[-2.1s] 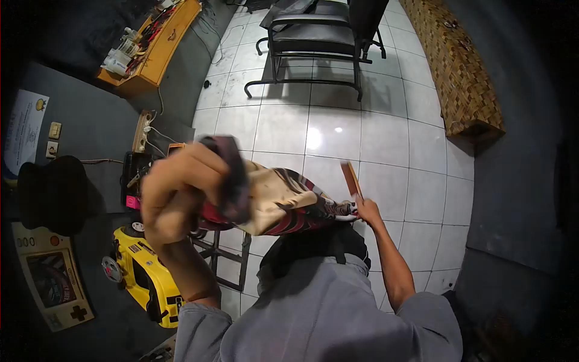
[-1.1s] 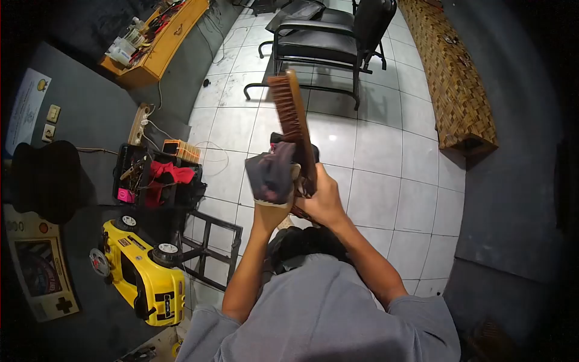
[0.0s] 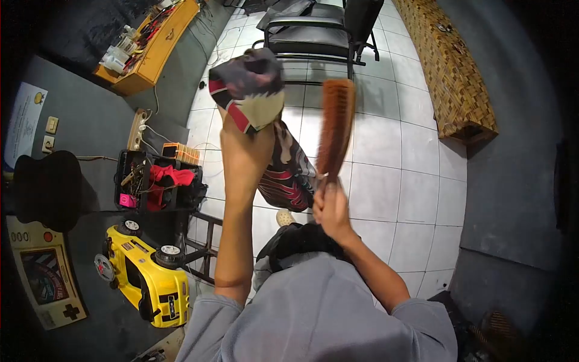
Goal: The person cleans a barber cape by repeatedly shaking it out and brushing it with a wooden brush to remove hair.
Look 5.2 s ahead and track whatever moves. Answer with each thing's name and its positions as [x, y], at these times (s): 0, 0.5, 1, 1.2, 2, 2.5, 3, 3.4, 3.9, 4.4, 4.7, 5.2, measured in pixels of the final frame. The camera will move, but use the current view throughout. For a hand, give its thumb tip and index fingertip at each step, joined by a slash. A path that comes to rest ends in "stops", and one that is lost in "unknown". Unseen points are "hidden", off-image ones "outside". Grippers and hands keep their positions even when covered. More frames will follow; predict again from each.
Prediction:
printed barber cape: [276, 140] [242, 163] [228, 148] [225, 158] [288, 175] [286, 161] [208, 139] [212, 161] [216, 167] [190, 154] [195, 183] [150, 183]
wooden brush: [335, 131] [325, 175] [316, 196] [334, 166] [295, 110] [334, 96] [342, 214] [262, 144] [333, 184] [294, 186] [316, 180] [290, 200]
left hand: [270, 109]/[257, 98] [199, 118]/[203, 111] [195, 127]/[198, 114] [193, 135]/[195, 119] [303, 191]/[266, 132] [270, 150]/[264, 122] [140, 146]/[124, 136] [163, 161]/[136, 147] [152, 178]/[131, 168] [150, 159]/[129, 156] [163, 164]/[137, 153] [132, 165]/[111, 158]
right hand: [325, 187]/[319, 189] [336, 196]/[337, 201] [326, 213]/[331, 212] [327, 200]/[340, 197] [296, 176]/[304, 157] [351, 159]/[343, 169] [345, 214]/[350, 216] [295, 189]/[292, 197] [334, 189]/[337, 195] [318, 206]/[320, 202] [327, 195]/[332, 199] [307, 210]/[311, 207]

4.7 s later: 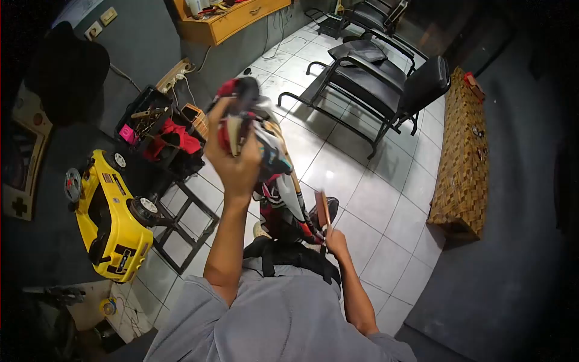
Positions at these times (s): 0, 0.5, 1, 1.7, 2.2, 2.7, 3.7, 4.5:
printed barber cape: [274, 163] [225, 135] [253, 162] [248, 145] [267, 125] [335, 146] [298, 177] [323, 184]
wooden brush: [323, 211] [291, 217] [316, 152] [327, 158] [318, 242] [328, 125] [311, 230] [358, 164]
left hand: [248, 125]/[232, 98] [214, 105]/[194, 81] [254, 122]/[251, 121] [234, 101]/[239, 89] [223, 85]/[228, 68] [307, 103]/[298, 84] [294, 128]/[293, 114] [329, 170]/[324, 150]
right hand: [327, 228]/[328, 233] [303, 233]/[306, 232] [301, 192]/[293, 201] [315, 194]/[306, 201] [319, 247]/[324, 250] [327, 198]/[328, 187] [318, 241]/[320, 242] [326, 217]/[345, 197]

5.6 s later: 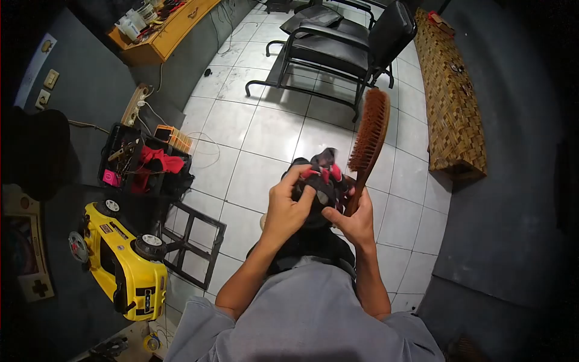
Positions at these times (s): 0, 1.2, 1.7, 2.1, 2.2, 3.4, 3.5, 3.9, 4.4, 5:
printed barber cape: [321, 186] [301, 209] [298, 218] [298, 215] [297, 213] [298, 184] [301, 187] [301, 175] [304, 161] [305, 200]
wooden brush: [368, 145] [335, 195] [333, 229] [331, 224] [330, 221] [336, 188] [357, 120] [342, 180] [477, 134] [345, 173]
left hand: [312, 185]/[311, 169] [246, 233]/[254, 220] [252, 252]/[246, 252] [253, 249]/[254, 245] [250, 249]/[249, 246] [227, 205]/[230, 200] [215, 158]/[213, 139] [233, 222]/[247, 213] [226, 129]/[208, 120] [238, 193]/[240, 181]
right hand: [326, 207]/[342, 180] [367, 223]/[367, 216] [354, 259]/[348, 244] [347, 246]/[347, 243] [348, 244]/[348, 242] [373, 213]/[366, 204] [393, 172]/[388, 153] [364, 215]/[363, 211] [423, 159]/[423, 153] [378, 208]/[373, 201]

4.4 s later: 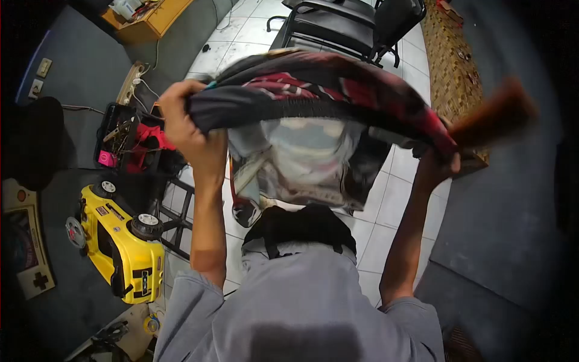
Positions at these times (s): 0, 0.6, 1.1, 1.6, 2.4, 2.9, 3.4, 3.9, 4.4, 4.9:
printed barber cape: [308, 131] [306, 175] [292, 151] [292, 182] [306, 187] [308, 189] [309, 192] [317, 187] [309, 176] [312, 183]
wooden brush: [489, 119] [348, 149] [348, 160] [343, 168] [334, 162] [361, 176] [373, 187] [426, 189] [393, 154] [386, 150]
left hand: [221, 95]/[202, 86] [236, 168]/[238, 155] [230, 197]/[242, 180] [224, 195]/[228, 179] [257, 183]/[260, 163] [248, 201]/[259, 192] [251, 201]/[250, 194] [266, 198]/[274, 192] [303, 194]/[320, 168] [294, 188]/[302, 178]
right hand: [432, 139]/[433, 133] [381, 187]/[376, 179] [371, 197]/[365, 186] [362, 223]/[357, 204] [355, 212]/[358, 195] [365, 216]/[370, 204] [368, 228]/[378, 219] [384, 201]/[389, 205] [338, 208]/[351, 205] [344, 197]/[350, 187]

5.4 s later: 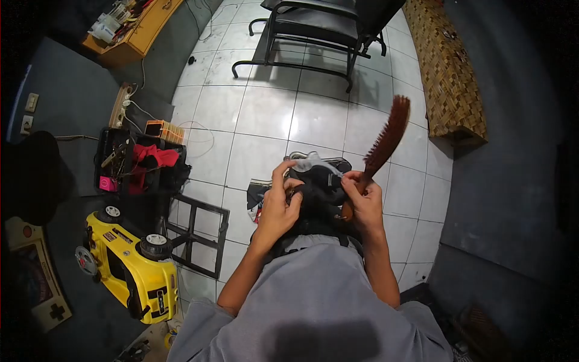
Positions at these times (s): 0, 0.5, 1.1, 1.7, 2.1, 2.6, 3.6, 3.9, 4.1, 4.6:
printed barber cape: [317, 183] [307, 178] [295, 178] [310, 183] [316, 138] [337, 174] [310, 136] [347, 117] [370, 139] [329, 155]
wooden brush: [386, 142] [348, 136] [338, 153] [354, 135] [479, 25] outside [418, 78] [490, 65] [430, 17] [375, 75]
left hand: [299, 193]/[296, 168] [310, 197]/[321, 178] [265, 189]/[267, 175] [283, 164]/[288, 153] [298, 46]/[271, 12] [364, 130]/[366, 74] [257, 71]/[246, 54] [207, 118]/[195, 88] [238, 231]/[236, 218] [311, 120]/[312, 113]
right hand: [345, 180]/[345, 179] [331, 192]/[335, 183] [342, 198]/[344, 185] [348, 169]/[349, 167] [446, 68]/[450, 51] [391, 66]/[408, 48] [408, 116]/[407, 118] [456, 82]/[454, 82] [435, 65]/[435, 57] [387, 106]/[376, 115]

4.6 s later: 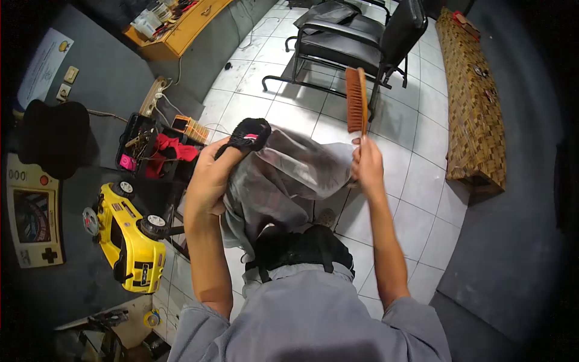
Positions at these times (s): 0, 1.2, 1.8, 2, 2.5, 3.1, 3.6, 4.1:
printed barber cape: [280, 176] [247, 180] [222, 195] [200, 191] [221, 194] [211, 186] [196, 171] [220, 186]
wooden brush: [357, 104] [280, 184] [243, 162] [269, 200] [292, 140] [305, 182] [278, 200] [271, 133]
left hand: [244, 144]/[254, 138] [219, 124]/[232, 125] [202, 134]/[220, 141] [165, 146]/[178, 137] [207, 157]/[203, 155] [180, 151]/[176, 147] [165, 154]/[157, 155] [202, 156]/[205, 153]
right hand: [366, 137]/[355, 146] [300, 208]/[300, 202] [267, 208]/[265, 201] [287, 215]/[292, 212] [293, 192]/[288, 193] [312, 204]/[315, 206] [289, 215]/[291, 210] [280, 191]/[277, 174]

